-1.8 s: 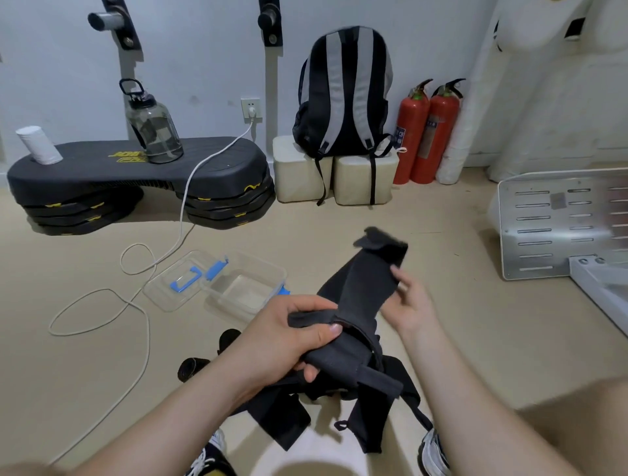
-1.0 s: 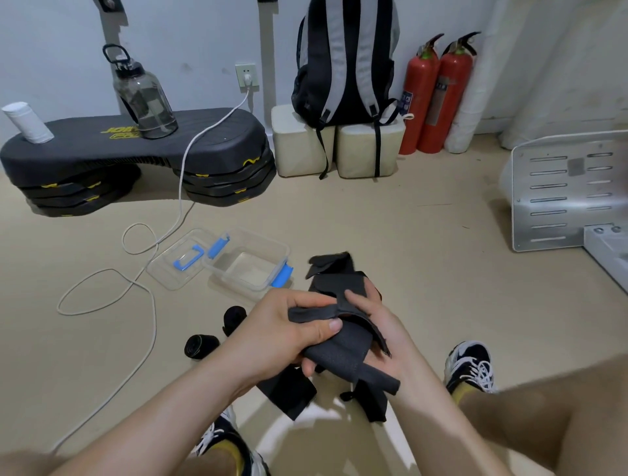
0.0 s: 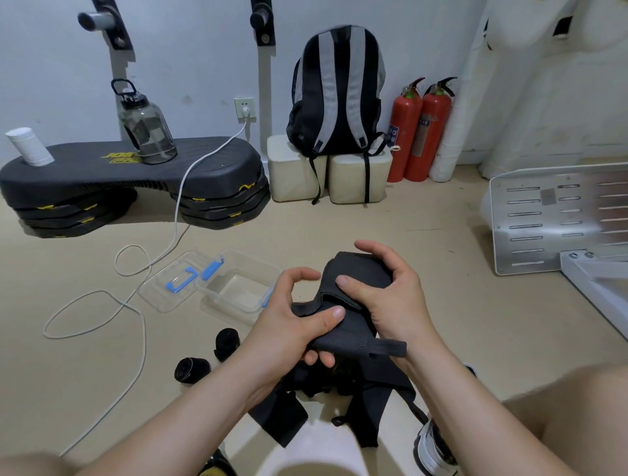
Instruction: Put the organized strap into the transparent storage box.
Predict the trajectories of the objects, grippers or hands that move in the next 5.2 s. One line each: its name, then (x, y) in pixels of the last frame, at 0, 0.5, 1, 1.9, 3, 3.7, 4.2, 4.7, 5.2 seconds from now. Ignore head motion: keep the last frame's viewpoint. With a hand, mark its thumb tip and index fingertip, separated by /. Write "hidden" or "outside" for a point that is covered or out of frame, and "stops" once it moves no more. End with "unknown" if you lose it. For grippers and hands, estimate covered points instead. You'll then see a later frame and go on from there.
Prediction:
black wrist wrap strap: (348, 306) (337, 307) (351, 278) (345, 279) (370, 256) (358, 263) (353, 279) (358, 267) (347, 277)
left hand: (343, 307)/(325, 273) (348, 302)/(333, 260) (332, 243)/(323, 268) (329, 267)/(313, 257) (367, 280)/(363, 249) (348, 260)/(333, 260) (342, 252)/(339, 258) (359, 266)/(345, 251) (335, 239)/(323, 247)
right hand: (334, 280)/(349, 244) (341, 286)/(327, 271) (355, 259)/(347, 234) (345, 264)/(345, 229) (375, 244)/(378, 214) (356, 254)/(358, 228) (343, 261)/(344, 248) (358, 255)/(354, 246) (340, 262)/(335, 252)

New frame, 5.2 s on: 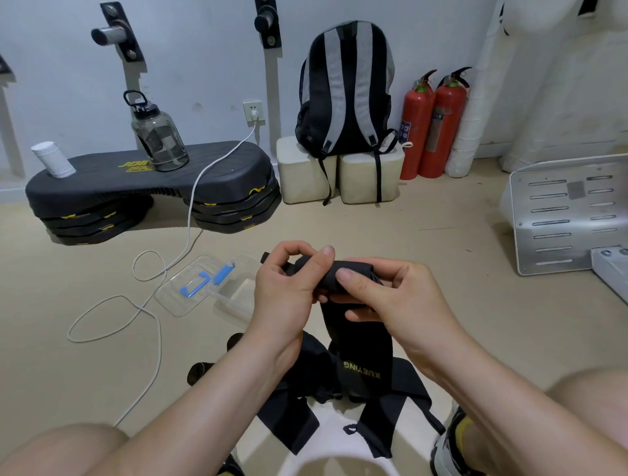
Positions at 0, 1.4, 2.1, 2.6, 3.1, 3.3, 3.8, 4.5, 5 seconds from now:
black wrist wrap strap: (345, 290) (338, 251) (349, 247) (348, 254) (370, 260) (369, 264) (345, 260) (341, 255) (355, 265)
left hand: (333, 249)/(320, 257) (323, 230)/(316, 221) (334, 219)/(323, 217) (325, 239)/(330, 214) (357, 256)/(359, 233) (361, 246)/(347, 224) (331, 240)/(325, 217) (332, 250)/(327, 214) (353, 247)/(353, 227)
right hand: (337, 274)/(331, 263) (343, 253)/(336, 213) (365, 228)/(378, 246) (349, 237)/(360, 240) (365, 220)/(362, 229) (360, 228)/(361, 227) (346, 260)/(355, 253) (343, 244)/(357, 252) (351, 227)/(369, 252)

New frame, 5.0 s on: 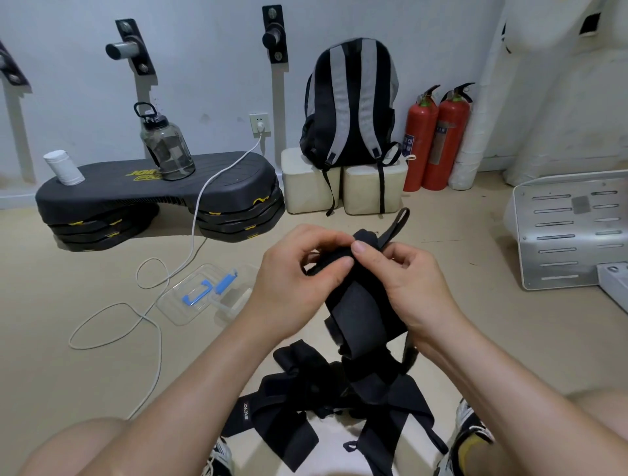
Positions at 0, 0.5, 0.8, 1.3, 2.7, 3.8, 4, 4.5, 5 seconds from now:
black wrist wrap strap: (355, 280) (340, 279) (336, 277) (337, 268) (387, 247) (396, 251) (396, 252) (381, 242) (401, 256)
left hand: (353, 262)/(353, 242) (341, 278)/(325, 246) (343, 278)/(320, 243) (344, 279)/(342, 234) (362, 275)/(356, 254) (389, 308)/(363, 303) (402, 330)/(380, 341) (374, 308)/(352, 296) (404, 346)/(370, 335)
right hand: (352, 242)/(370, 267) (334, 260)/(338, 263) (335, 265)/(348, 255) (345, 260)/(340, 247) (385, 249)/(377, 239) (389, 242)/(391, 229) (392, 245)/(395, 230) (380, 241)/(384, 219) (398, 251)/(404, 229)

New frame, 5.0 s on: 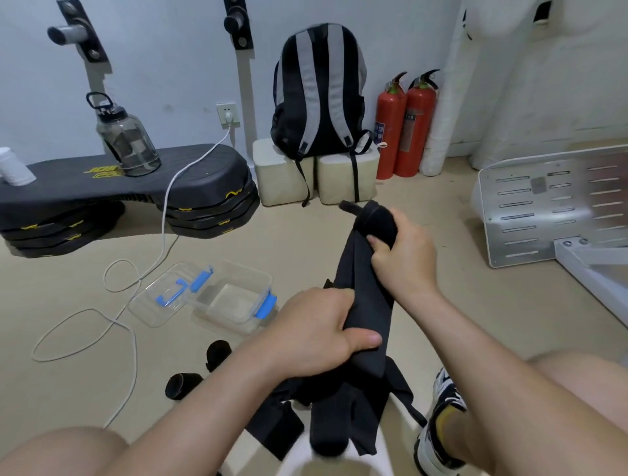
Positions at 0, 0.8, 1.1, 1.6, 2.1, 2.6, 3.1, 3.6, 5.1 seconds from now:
black wrist wrap strap: (373, 240) (363, 234) (374, 221) (338, 233) (350, 243) (322, 254) (334, 255) (334, 249) (330, 244)
left hand: (378, 328)/(345, 319) (373, 335)/(350, 335) (305, 337)/(305, 331) (341, 262)/(322, 216) (353, 269)/(351, 248) (340, 242)/(343, 258) (327, 240)/(339, 246) (330, 240)/(330, 235) (332, 230)/(319, 211)
right hand: (370, 236)/(375, 214) (374, 232)/(377, 208) (375, 219)/(376, 195) (331, 246)/(322, 220) (334, 245)/(343, 221) (329, 259)/(320, 217) (335, 264)/(315, 241) (329, 264)/(321, 231) (332, 244)/(318, 224)

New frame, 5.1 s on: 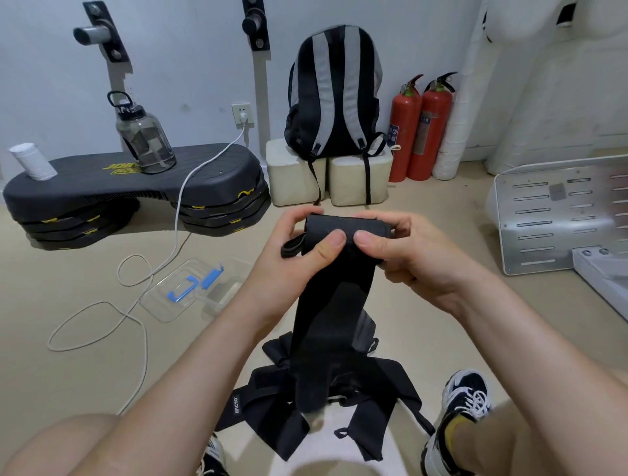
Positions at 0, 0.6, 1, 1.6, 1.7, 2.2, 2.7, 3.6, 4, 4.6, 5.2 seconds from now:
black wrist wrap strap: (345, 245) (321, 237) (325, 235) (328, 244) (336, 249) (328, 243) (353, 228) (355, 240) (343, 244) (333, 245) (352, 249)
left hand: (348, 232)/(335, 212) (313, 212)/(306, 206) (325, 231)/(315, 208) (334, 264)/(337, 223) (339, 272)/(347, 234) (340, 261)/(333, 214) (347, 253)/(328, 223) (347, 255)/(345, 257) (339, 256)/(330, 255) (321, 236)/(340, 215) (319, 247)/(340, 238)
right hand: (348, 245)/(333, 226) (333, 247)/(323, 246) (326, 266)/(321, 267) (340, 223)/(317, 242) (343, 220)/(320, 239) (339, 230)/(322, 246) (373, 208)/(358, 207) (356, 233)/(352, 209) (342, 254)/(340, 219) (340, 267)/(326, 223) (334, 247)/(327, 217)

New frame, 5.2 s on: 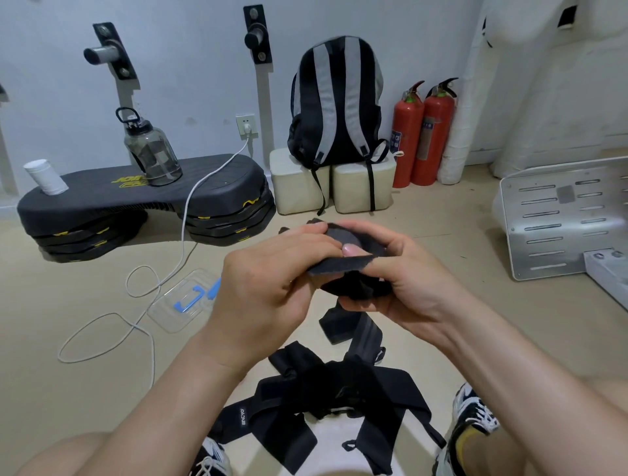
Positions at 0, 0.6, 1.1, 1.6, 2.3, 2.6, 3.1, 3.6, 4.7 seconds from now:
black wrist wrap strap: (351, 261) (343, 263) (329, 267) (328, 268) (325, 264) (328, 258) (327, 264) (335, 253) (283, 312)
left hand: (318, 260)/(339, 251) (321, 266)/(336, 276) (303, 252)/(314, 243) (318, 257)/(321, 246) (320, 258)/(320, 240) (325, 253)/(321, 229) (336, 270)/(331, 238) (339, 241)/(328, 224) (296, 332)/(284, 279)
right hand: (333, 260)/(326, 230) (329, 273)/(325, 242) (339, 285)/(312, 240) (339, 286)/(310, 240) (319, 253)/(318, 224) (324, 254)/(321, 223) (323, 250)/(317, 244) (337, 240)/(329, 220) (285, 349)/(268, 300)

